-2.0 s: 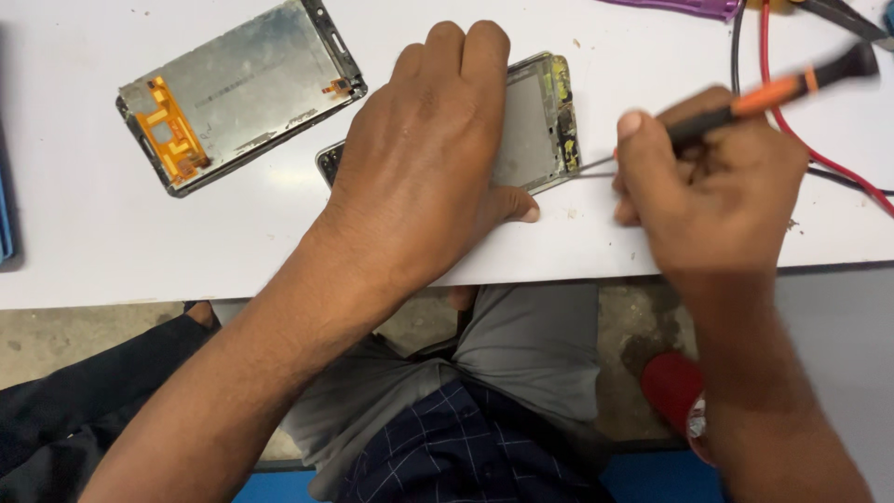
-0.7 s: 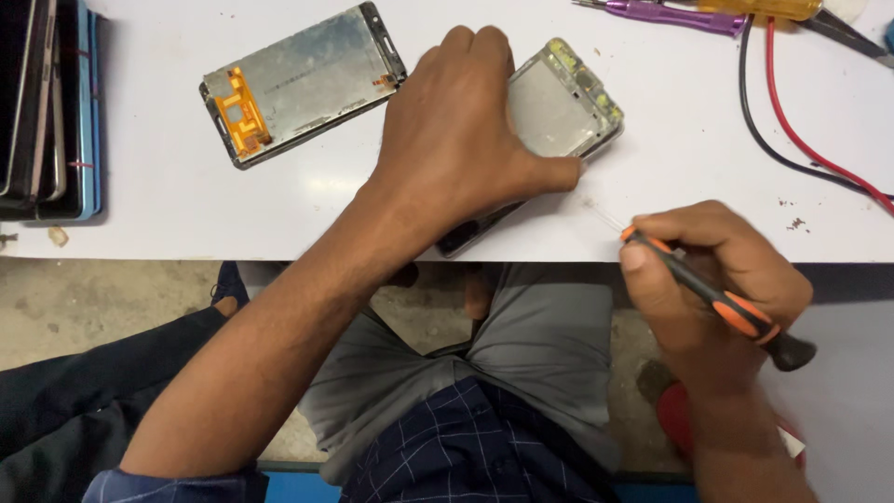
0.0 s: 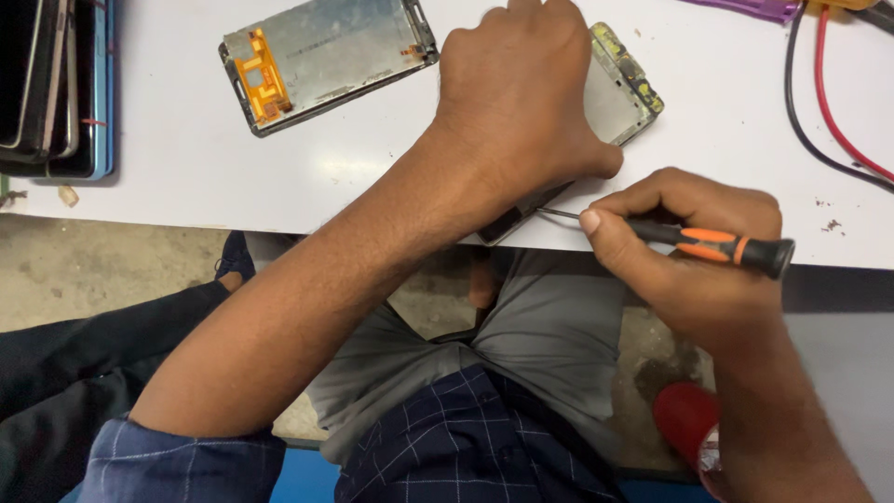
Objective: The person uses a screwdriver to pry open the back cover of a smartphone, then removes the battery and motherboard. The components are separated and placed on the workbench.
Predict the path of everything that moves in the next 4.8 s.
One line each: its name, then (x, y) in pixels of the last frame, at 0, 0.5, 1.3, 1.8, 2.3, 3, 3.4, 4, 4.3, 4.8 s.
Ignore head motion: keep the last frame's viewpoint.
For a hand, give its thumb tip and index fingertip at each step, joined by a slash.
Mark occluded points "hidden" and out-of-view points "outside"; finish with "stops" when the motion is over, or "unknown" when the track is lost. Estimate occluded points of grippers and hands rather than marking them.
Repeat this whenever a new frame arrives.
orange and black screwdriver: (673, 236) (578, 312) (767, 218) (724, 227) (690, 228) (769, 147) (781, 121) (689, 258) (673, 249) (646, 260)
dark phone mid-frame chassis: (598, 112) (608, 112) (618, 112) (586, 111) (588, 108) (590, 126) (583, 124) (586, 114) (591, 119) (600, 128)
silver phone housing frame: (629, 136) (634, 136) (637, 123) (609, 109) (611, 106) (612, 112) (618, 107) (612, 108) (612, 110) (618, 112)
left hand: (595, 149)/(550, 62) (604, 159)/(561, 88) (692, 32)/outside outside/(584, 12) outside/(574, 31) outside/(595, 37) outside/(607, 4) outside/(583, 14) outside/(578, 24) outside/(587, 33)
right hand: (591, 217)/(601, 211) (550, 269)/(573, 266) (737, 179)/(737, 144) (673, 180)/(682, 163) (634, 169)/(655, 167) (688, 113)/(681, 115) (725, 97)/(699, 111) (645, 196)/(661, 195) (626, 189)/(645, 191) (615, 204)/(627, 200)

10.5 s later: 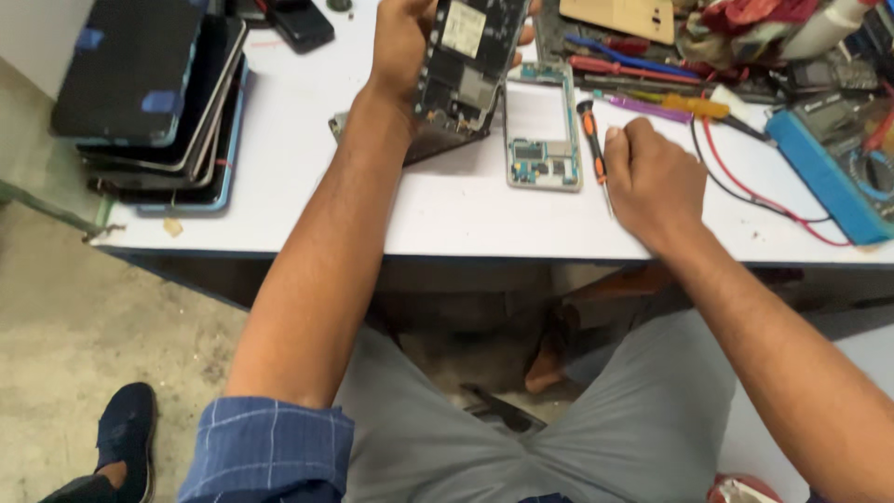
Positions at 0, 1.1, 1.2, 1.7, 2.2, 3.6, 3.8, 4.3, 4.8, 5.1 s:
orange and black screwdriver: (595, 154) (589, 152) (600, 151) (624, 122) (624, 122) (624, 122) (624, 122) (624, 122) (624, 122) (620, 144)
dark phone mid-frame chassis: (471, 53) (459, 23) (453, 24) (402, 130) (403, 153) (412, 109) stops
silver phone housing frame: (541, 126) (541, 126) (541, 126) (537, 132) (533, 135) (615, 229) (617, 245) (531, 202) (544, 206) (544, 206)
blue phone motherboard: (538, 163) (538, 163) (538, 163) (534, 165) (528, 160) (578, 210) (581, 224) (515, 170) (522, 169) (522, 169)
display panel with orange flex cable: (426, 140) (426, 140) (426, 140) (426, 140) (405, 107) (398, 42) stops
tiny silver side button: hidden hidden hidden hidden hidden hidden (543, 201) (489, 85) hidden hidden
left hand: outside (407, 29)/(413, 9) (399, 30)/(400, 9) (367, 165)/(376, 152) (384, 168)/(386, 156) (530, 188)/(531, 179) (532, 198)/(532, 193) (482, 82)/(474, 81) (490, 77)/(494, 60) (488, 98)/(494, 77)
right hand: (605, 117)/(621, 143) (586, 182)/(606, 186) (599, 179)/(616, 182) (572, 134)/(511, 99) (559, 129)/(491, 104) (622, 280)/(633, 182) (629, 301)/(638, 198) (535, 249)/(561, 161) (595, 192)/(620, 158) (625, 175)/(636, 170)

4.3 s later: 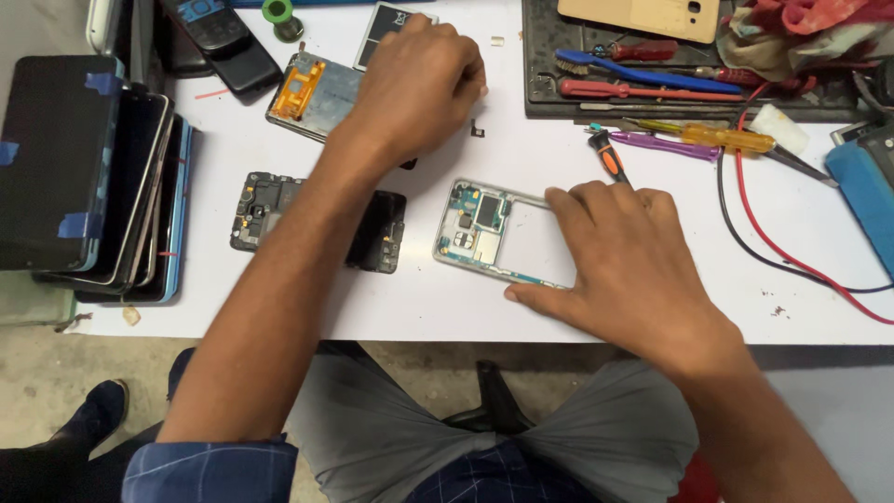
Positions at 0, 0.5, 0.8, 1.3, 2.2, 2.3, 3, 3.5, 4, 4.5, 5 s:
orange and black screwdriver: (615, 168) (615, 168) (629, 175) (671, 183) stops
silver phone housing frame: (520, 240) (536, 242) (536, 242) (542, 242) (540, 238) (540, 239) (526, 234) stops
blue phone motherboard: (487, 228) (496, 227) (496, 227) (496, 227) (498, 226) (501, 216) (553, 159) (548, 127) (537, 125) (529, 122) (544, 125)
left hand: (474, 88)/(466, 87) (473, 96)/(480, 73) (470, 126)/(477, 99) (466, 154)/(482, 118) (448, 271)/(500, 178) (447, 266)/(499, 173) (512, 192)/(512, 175) (508, 144)/(501, 145) (497, 133)/(485, 140) (488, 128)/(480, 135) (498, 133)/(489, 135)
right hand: (517, 299)/(555, 196) (594, 231)/(631, 187) (640, 199)/(656, 191) (551, 292)/(551, 271) (550, 286)/(558, 277) (560, 269)/(567, 262) (630, 168)/(634, 172) (659, 196)/(638, 192) (667, 222)/(630, 224) (687, 213)/(602, 239) (699, 221)/(609, 248)

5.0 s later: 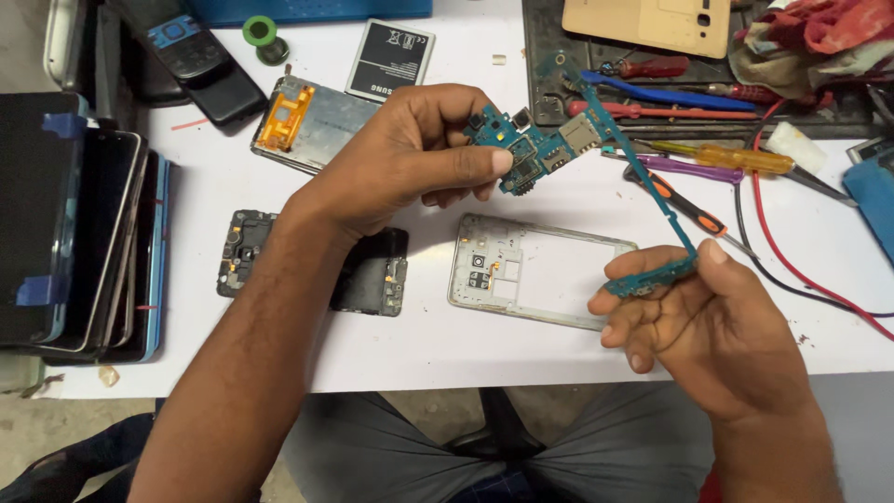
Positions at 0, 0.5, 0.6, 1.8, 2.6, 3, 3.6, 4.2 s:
blue phone motherboard: (553, 151) (557, 161) (554, 167) (501, 189) (502, 224) (503, 230) (524, 254) (527, 254)
left hand: (505, 161)/(495, 162) (510, 162)/(500, 168) (513, 165)/(504, 168) (456, 256)/(541, 134) (448, 267)/(537, 144) (452, 263)/(548, 169) (485, 267)/(542, 243) (485, 268)/(548, 244)
right hand: (714, 244)/(619, 271) (687, 292)/(602, 282) (671, 307)/(593, 286) (625, 207)/(625, 179) (534, 165)/(521, 162) (552, 139)/(527, 136) (555, 230)/(527, 221) (560, 182)/(521, 221)

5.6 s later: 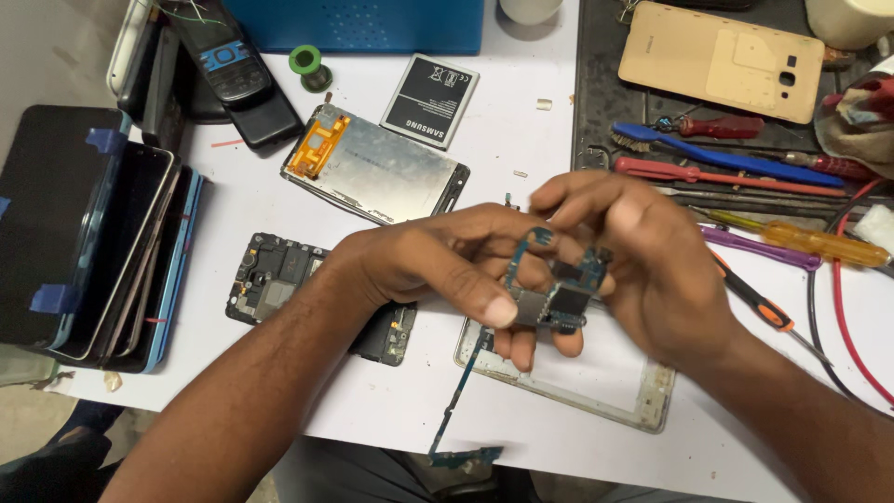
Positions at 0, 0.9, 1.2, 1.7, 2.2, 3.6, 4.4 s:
blue phone motherboard: (545, 305) (536, 256) (524, 191) (448, 112) (445, 122) (458, 121) (486, 132)
left hand: (491, 310)/(582, 287) (462, 273)/(591, 203) (458, 234)/(563, 140) (405, 177)/(468, 12) (399, 185)/(469, 10) (426, 211)/(480, 24) (452, 224)/(497, 34)
right hand: (622, 214)/(576, 226) (629, 186)/(613, 218) (644, 189)/(627, 222) (627, 216)/(601, 232) (600, 241)/(596, 260) (646, 212)/(616, 243) (679, 194)/(645, 244)

